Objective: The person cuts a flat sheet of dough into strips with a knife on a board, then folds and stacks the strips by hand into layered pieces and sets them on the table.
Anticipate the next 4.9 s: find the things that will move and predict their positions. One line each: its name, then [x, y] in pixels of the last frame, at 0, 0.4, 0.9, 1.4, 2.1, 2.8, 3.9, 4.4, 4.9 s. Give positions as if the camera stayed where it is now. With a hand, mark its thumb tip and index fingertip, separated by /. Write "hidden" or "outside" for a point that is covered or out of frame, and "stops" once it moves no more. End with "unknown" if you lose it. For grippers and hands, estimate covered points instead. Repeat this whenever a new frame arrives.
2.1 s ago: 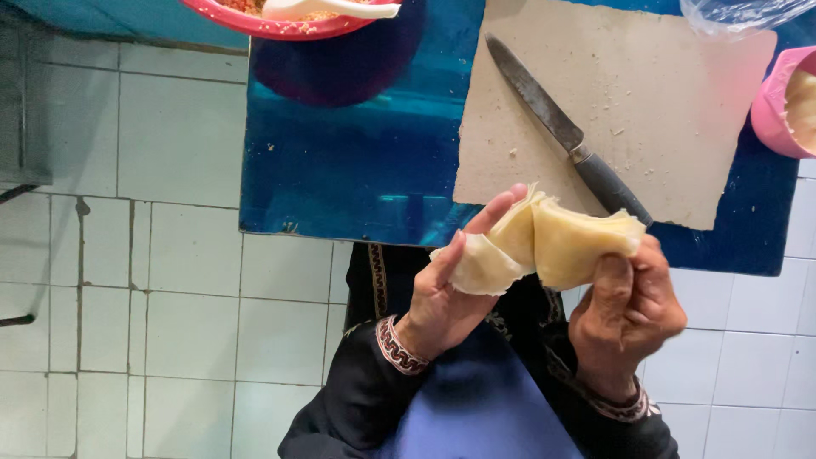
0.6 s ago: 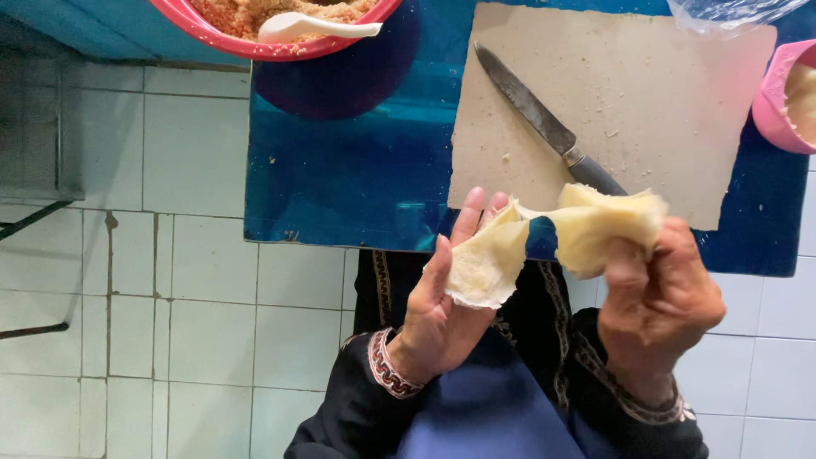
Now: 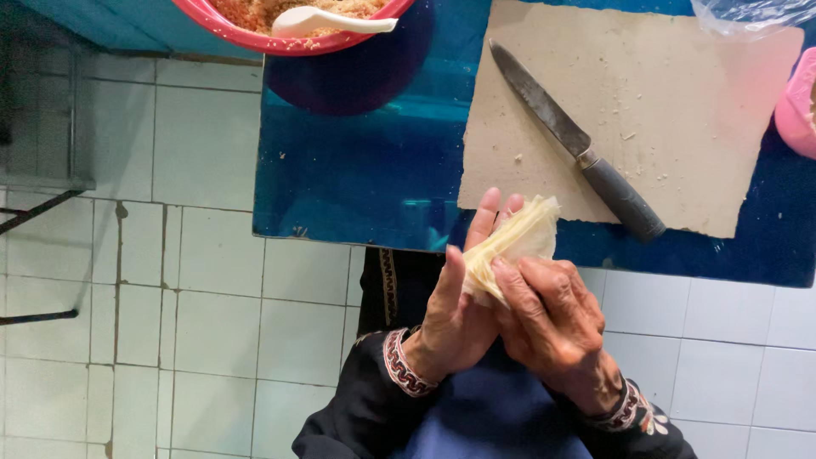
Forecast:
folded stack of dough sheets: [513, 246] [510, 300] [542, 302] [526, 267] [567, 291] [539, 264] [538, 263] [548, 270] [553, 272]
left hand: [457, 247]/[500, 187] [492, 338]/[506, 220] [495, 338]/[522, 248] [505, 261]/[526, 235] [547, 319]/[545, 249] [514, 284]/[528, 262] [534, 302]/[536, 264] [538, 304]/[542, 268] [538, 289]/[547, 266]
right hand: [497, 283]/[501, 263] [539, 320]/[590, 240] [555, 306]/[566, 279] [612, 247]/[567, 198] [564, 310]/[593, 258] [543, 304]/[582, 274] [547, 306]/[565, 276] [586, 299]/[591, 275] [573, 312]/[574, 294]

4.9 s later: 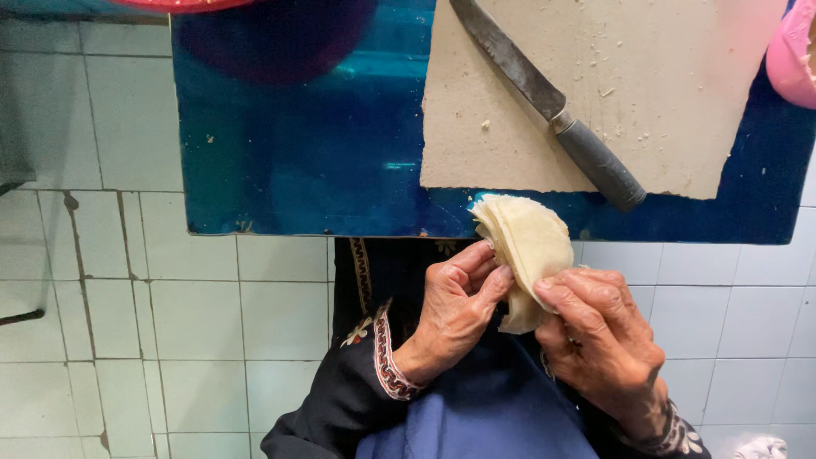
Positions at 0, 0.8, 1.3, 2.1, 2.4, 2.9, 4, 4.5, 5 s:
kitchen knife with grey handle: [546, 98] [546, 98] [578, 93] [632, 170] [610, 171] [594, 176] [641, 175] [608, 179] [605, 181]
folded stack of dough sheets: [527, 252] [543, 286] [564, 208] [601, 93] [594, 93] [608, 91] [619, 95] [605, 91] [610, 92]
left hand: [512, 271]/[521, 244] [528, 324]/[531, 261] [553, 221]/[570, 155] [563, 133]/[565, 42] [554, 137]/[552, 52] [559, 125]/[570, 31] [601, 164]/[607, 46] [554, 151]/[539, 34] [572, 150]/[591, 83]
right hand: [549, 297]/[548, 281] [543, 297]/[561, 233] [613, 134]/[640, 86] [643, 235]/[693, 165] [623, 232]/[662, 160] [597, 234]/[636, 167] [652, 229]/[716, 164] [620, 236]/[656, 163] [614, 237]/[648, 170]

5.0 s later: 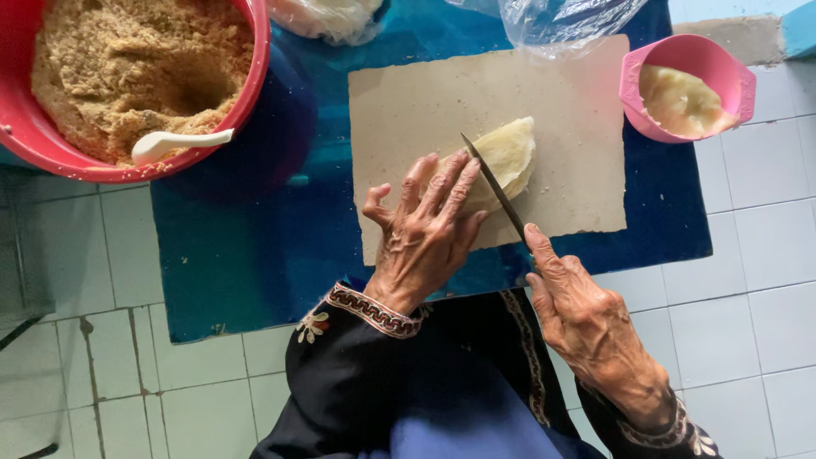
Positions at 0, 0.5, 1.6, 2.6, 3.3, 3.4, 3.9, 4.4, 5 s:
kitchen knife with grey handle: [522, 232] [521, 230] [521, 230] [519, 237] [530, 260] [525, 259] [586, 330] [410, 123] outside
left hand: [479, 215]/[474, 164] [483, 216]/[477, 166] [474, 206]/[471, 170] [477, 209]/[474, 171] [473, 204]/[468, 169] [479, 207]/[473, 172] [476, 202]/[439, 146] [459, 211]/[429, 157] [464, 200]/[444, 164]
right hand: [532, 281]/[533, 223] [531, 285]/[531, 224] [535, 282]/[533, 218] [533, 284]/[532, 226] [537, 315]/[544, 257] [539, 314]/[545, 257] [596, 375]/[600, 310] [435, 172]/[416, 119] outside

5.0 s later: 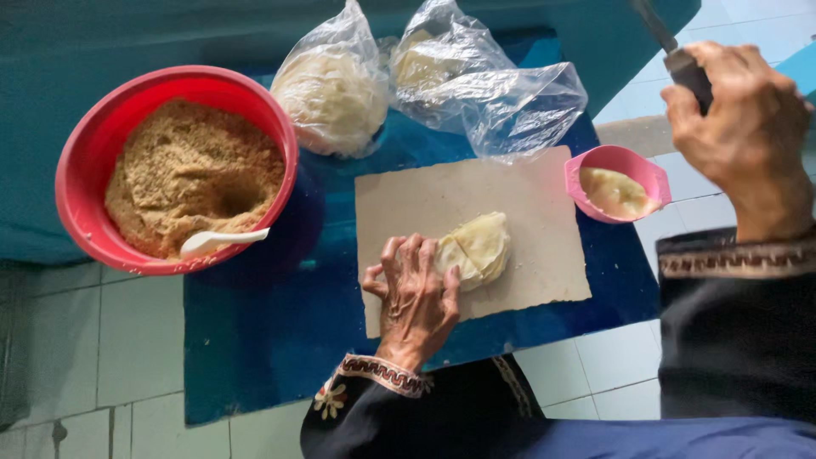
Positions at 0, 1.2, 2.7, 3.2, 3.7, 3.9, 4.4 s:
folded stack of dough sheets: [469, 251] [472, 247] [429, 255] [433, 249] stops
clear plastic bag of cut dough pieces: [485, 87] [485, 87] [485, 87] [480, 70] [469, 76] [469, 79] [467, 91]
left hand: [454, 277]/[435, 247] [456, 275]/[445, 244] [442, 263]/[406, 232] [439, 261]/[407, 227] stops
right hand: [675, 91]/[691, 59] [528, 207]/[508, 189] [449, 259]/[442, 235] [449, 69]/[441, 56] [402, 78]/[409, 49] [391, 75]/[399, 41] [397, 80]/[401, 46]

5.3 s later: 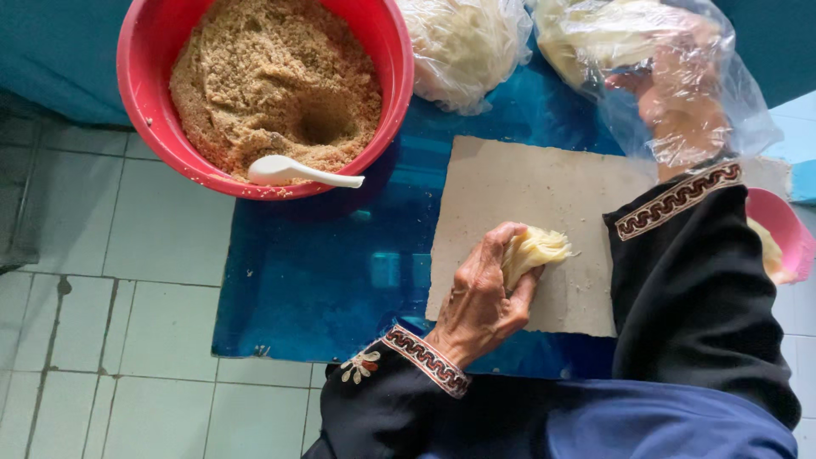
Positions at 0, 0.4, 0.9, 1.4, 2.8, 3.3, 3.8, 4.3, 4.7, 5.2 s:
folded stack of dough sheets: [533, 252] [533, 253] [550, 235] [574, 117] [588, 93] [592, 103] [629, 157] [788, 322] [768, 334] [664, 144]
small wedge stack of dough sheets: hidden [624, 73] [602, 109] [626, 107] [608, 193] [679, 340] [557, 272] stops
clear plastic bag of cut dough pieces: [650, 70] [646, 95] [661, 91] [670, 76] [702, 123] [713, 150] [713, 150] [713, 150] [652, 123] [660, 100]
left hand: [536, 271]/[519, 225] [530, 272]/[515, 226] [542, 238]/[506, 148] [567, 101]/[582, 59] [580, 76]/[575, 39] [590, 83]/[584, 39] [628, 156]/[620, 48] [797, 337]/outside [671, 226]/[682, 216] [683, 216]/[736, 199]
right hand: [622, 26]/outside [662, 71]/[645, 44] [597, 133]/[605, 75] [632, 116]/[627, 86] [623, 217]/[626, 182] [734, 363]/[720, 311] [619, 315]/[651, 268] [763, 338]/[767, 291] [779, 345]/[763, 313] [673, 161]/[667, 146]

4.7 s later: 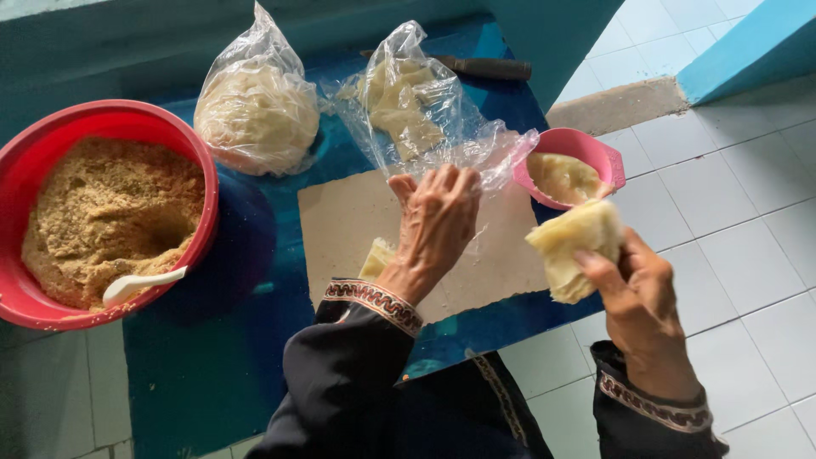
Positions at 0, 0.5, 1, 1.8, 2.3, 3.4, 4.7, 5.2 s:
kitchen knife with grey handle: [453, 64] [453, 64] [453, 64] [453, 64] [453, 64] [453, 64] [457, 42] [413, 79]
folded stack of dough sheets: [578, 246] [449, 132] [395, 119] hidden hidden hidden hidden hidden
clear plastic bag of cut dough pieces: [427, 121] [418, 103] [413, 117] [407, 112] [452, 126] [420, 95] [385, 86] [353, 80]
left hand: [476, 193]/[474, 182] [449, 187]/[461, 161] [477, 220]/[491, 195] [443, 191]/[440, 138] [402, 134]/[414, 108] [361, 97]/[372, 77] [385, 106]/[372, 82] [372, 137]/[362, 104]
right hand: [580, 252]/[573, 230] [458, 141]/[457, 131] [398, 147]/[395, 117] [387, 133]/[378, 88] [446, 175]/[429, 147] [430, 177]/[443, 121] [452, 71]/[456, 76] [406, 99]/[421, 94]

